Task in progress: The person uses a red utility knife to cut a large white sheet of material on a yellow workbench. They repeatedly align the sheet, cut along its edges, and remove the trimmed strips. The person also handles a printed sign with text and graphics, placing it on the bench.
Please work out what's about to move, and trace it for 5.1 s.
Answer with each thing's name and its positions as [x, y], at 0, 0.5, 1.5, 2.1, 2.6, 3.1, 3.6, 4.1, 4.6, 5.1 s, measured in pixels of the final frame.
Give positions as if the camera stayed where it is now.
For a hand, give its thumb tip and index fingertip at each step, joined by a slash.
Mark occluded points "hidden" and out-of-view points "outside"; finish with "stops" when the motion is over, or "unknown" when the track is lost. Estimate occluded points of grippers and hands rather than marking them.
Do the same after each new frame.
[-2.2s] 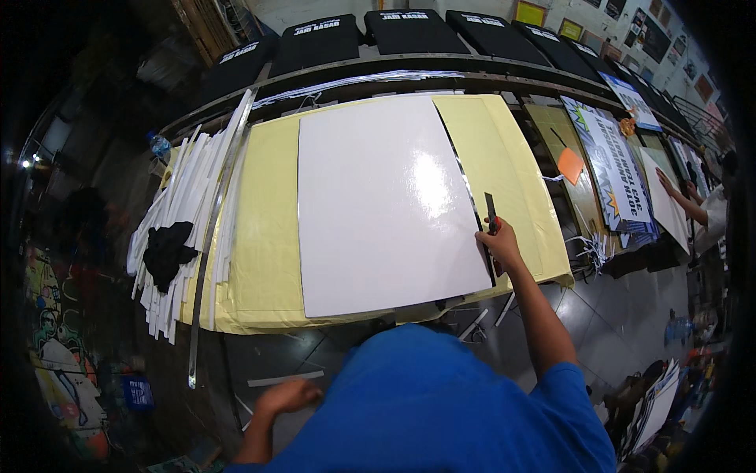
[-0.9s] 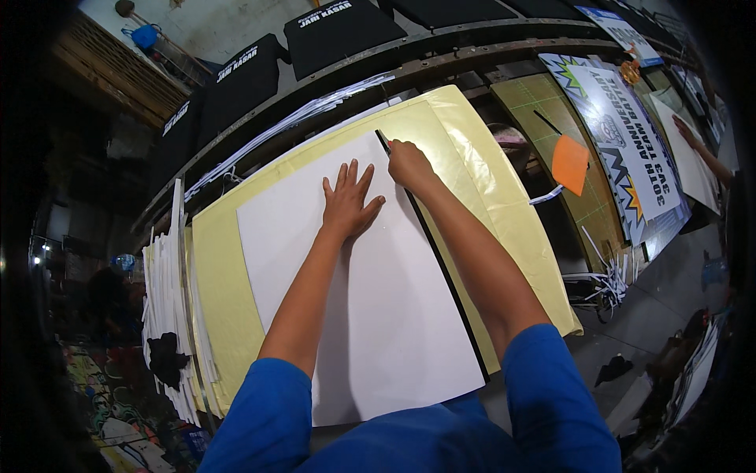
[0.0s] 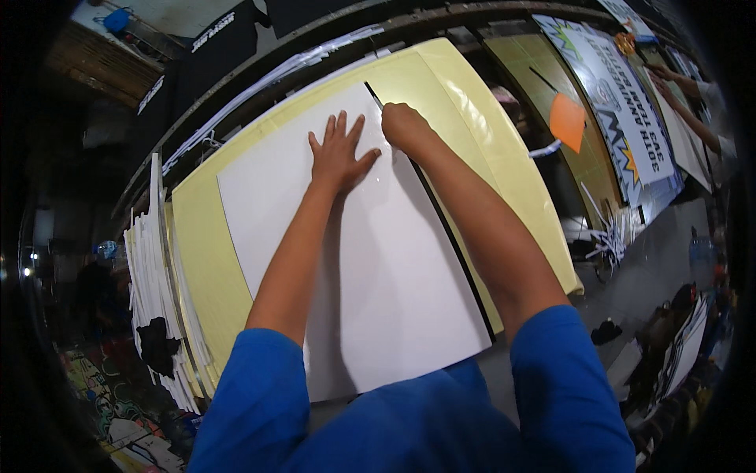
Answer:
red utility knife: [385, 112] [461, 257] [426, 149] [370, 89] [397, 131] [500, 347] [528, 258] [511, 235] [517, 253] [517, 253]
left hand: [376, 154]/[360, 117] [378, 145]/[359, 110] [377, 143]/[358, 107] [369, 139]/[352, 104] [368, 134]/[350, 101] [366, 124]/[347, 94] [396, 256]/[391, 216] [390, 334]/[377, 296] unknown
right hand: [391, 122]/[392, 125] [460, 264]/[467, 254] [430, 161]/[433, 153] [380, 98]/[380, 101] [407, 142]/[408, 146] [502, 356]/[505, 334] [520, 265]/[528, 240] [503, 250]/[534, 217] [495, 268]/[527, 236] [498, 293]/[531, 265]

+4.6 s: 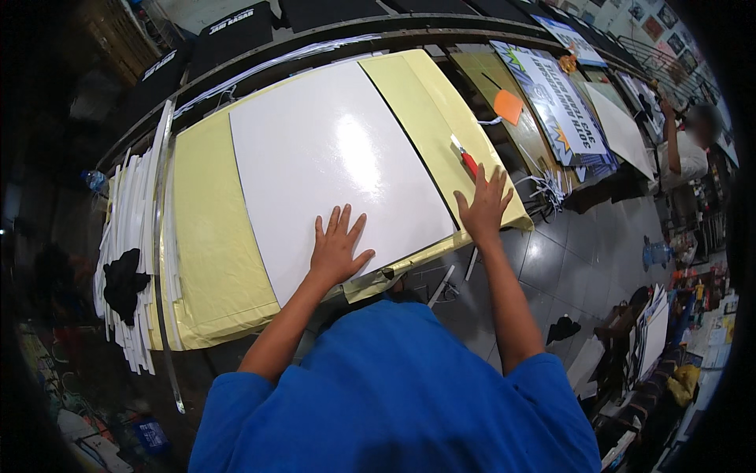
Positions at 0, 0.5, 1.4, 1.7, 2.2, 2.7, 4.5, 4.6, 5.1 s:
red utility knife: [469, 163] [469, 163] [469, 163] [474, 163] [413, 102] [365, 77] [476, 260] [477, 259] [467, 172]
right hand: [456, 196]/[479, 167] [461, 225]/[485, 200] [467, 220]/[487, 189] [468, 178]/[484, 159] [410, 111]/[409, 110] [367, 83]/[365, 88] [480, 273]/[481, 271] [481, 270]/[480, 263] [464, 183]/[474, 172]

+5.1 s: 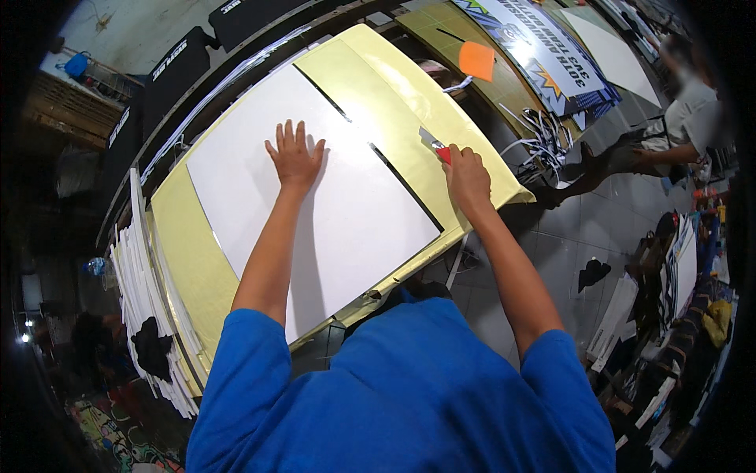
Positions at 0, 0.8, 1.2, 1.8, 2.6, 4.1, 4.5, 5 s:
red utility knife: [444, 154] [457, 161] stops
thin black edge strip: [372, 145] [372, 145] [371, 137] [372, 135] [372, 128] [341, 41] [375, 79] [387, 74]
left hand: [320, 143]/[299, 122] [357, 250]/[330, 221] [354, 256]/[325, 223] unknown
right hand: [443, 167]/[452, 151] [446, 208]/[458, 177] [442, 225]/[444, 218] [435, 210]/[437, 207] [427, 180]/[431, 179] outside [385, 29]/[389, 21] [328, 74]/[323, 70]

